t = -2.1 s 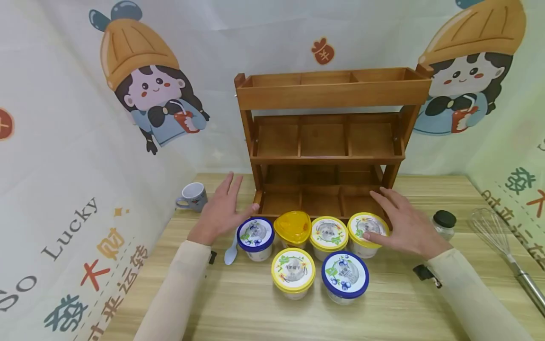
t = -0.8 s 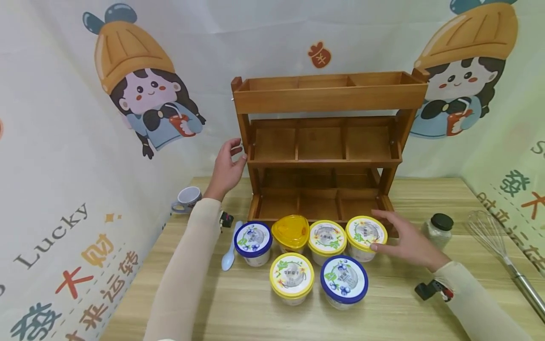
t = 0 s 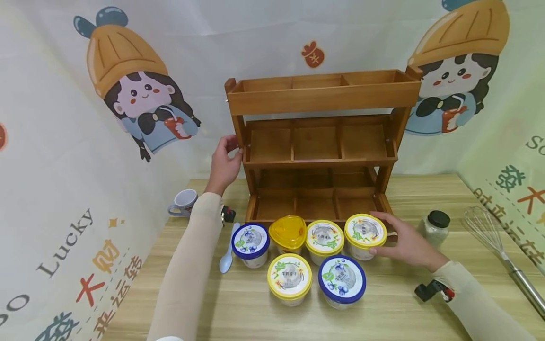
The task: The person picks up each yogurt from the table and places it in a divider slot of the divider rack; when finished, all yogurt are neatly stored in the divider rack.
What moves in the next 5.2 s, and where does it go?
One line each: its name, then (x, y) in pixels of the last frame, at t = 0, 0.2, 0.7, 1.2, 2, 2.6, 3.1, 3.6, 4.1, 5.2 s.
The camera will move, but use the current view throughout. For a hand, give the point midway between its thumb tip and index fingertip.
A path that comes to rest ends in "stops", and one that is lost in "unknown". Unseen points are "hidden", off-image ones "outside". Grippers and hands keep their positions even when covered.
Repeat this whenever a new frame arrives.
yogurt cup with yellow-rimmed lid: (364, 236) (366, 233) (370, 219) (365, 206) (361, 197) (358, 202) stops
right hand: (357, 227) (359, 224) (362, 211) (357, 198) (354, 190) (350, 198) (351, 199) (355, 197) (357, 200) (347, 227)

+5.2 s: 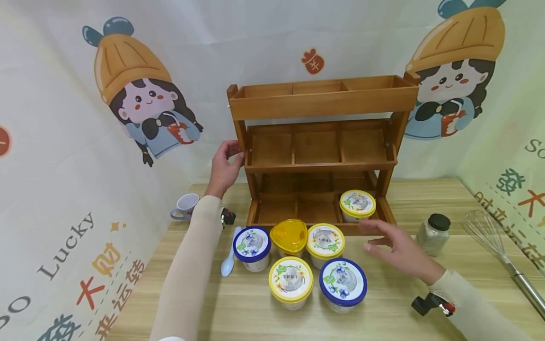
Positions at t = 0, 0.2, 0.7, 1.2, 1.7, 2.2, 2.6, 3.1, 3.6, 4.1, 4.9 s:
yogurt cup with blue-rimmed lid: (343, 285) (343, 285) (343, 285) (343, 285) (344, 282) (350, 270) (351, 257) (347, 233) (337, 210) (331, 196) (317, 199)
right hand: (348, 230) (346, 238) (342, 259) (337, 271) (338, 269) (344, 255) (346, 243) (342, 221) (332, 202) (326, 190) (314, 194)

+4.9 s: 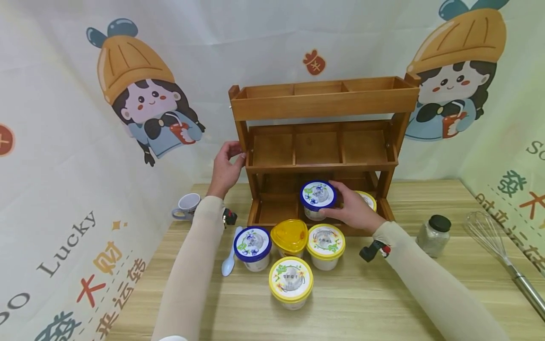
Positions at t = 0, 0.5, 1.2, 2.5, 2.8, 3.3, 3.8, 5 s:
right hand: (314, 194) (312, 197) (312, 199) (318, 198) (320, 203) (322, 216) (321, 226) (322, 233)

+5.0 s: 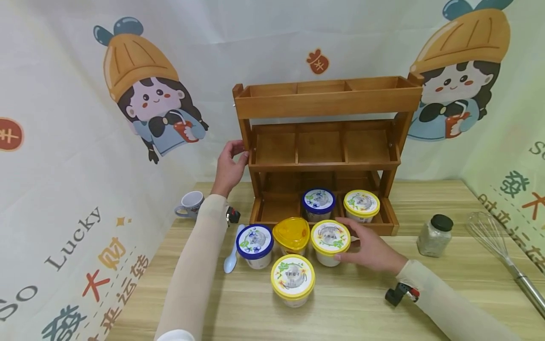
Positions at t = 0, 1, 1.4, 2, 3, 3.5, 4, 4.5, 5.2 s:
yogurt cup with yellow-rimmed lid: (330, 242) (331, 213) (324, 202) (306, 192) (283, 192) (278, 198) (274, 201) (273, 204) (276, 205)
right hand: (324, 231) (326, 205) (320, 195) (303, 184) (281, 186) (276, 191) (273, 194) (271, 199) (272, 193)

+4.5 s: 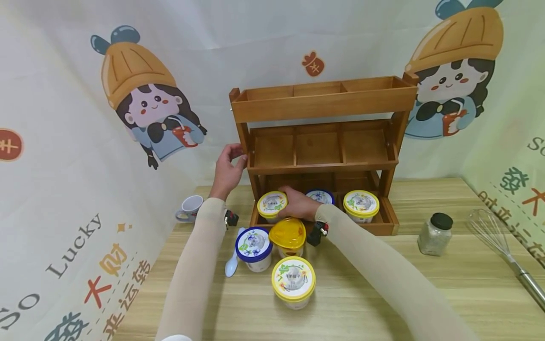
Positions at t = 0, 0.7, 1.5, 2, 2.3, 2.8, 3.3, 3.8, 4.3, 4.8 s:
yogurt cup with triangular yellow lid: (288, 237) (288, 237) (288, 237) (288, 237) (288, 237) (288, 239) (289, 239) (297, 232) (307, 219) (320, 199)
right hand: (271, 201) (271, 195) (281, 196) (285, 210) (283, 220) (284, 229) (286, 230) (294, 221) (304, 209) (317, 191)

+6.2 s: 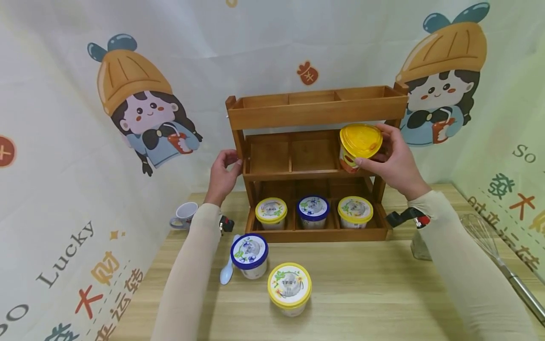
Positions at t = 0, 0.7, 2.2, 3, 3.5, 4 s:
right hand: (353, 143) (356, 147) (366, 165) (340, 196) (317, 216) (300, 237)

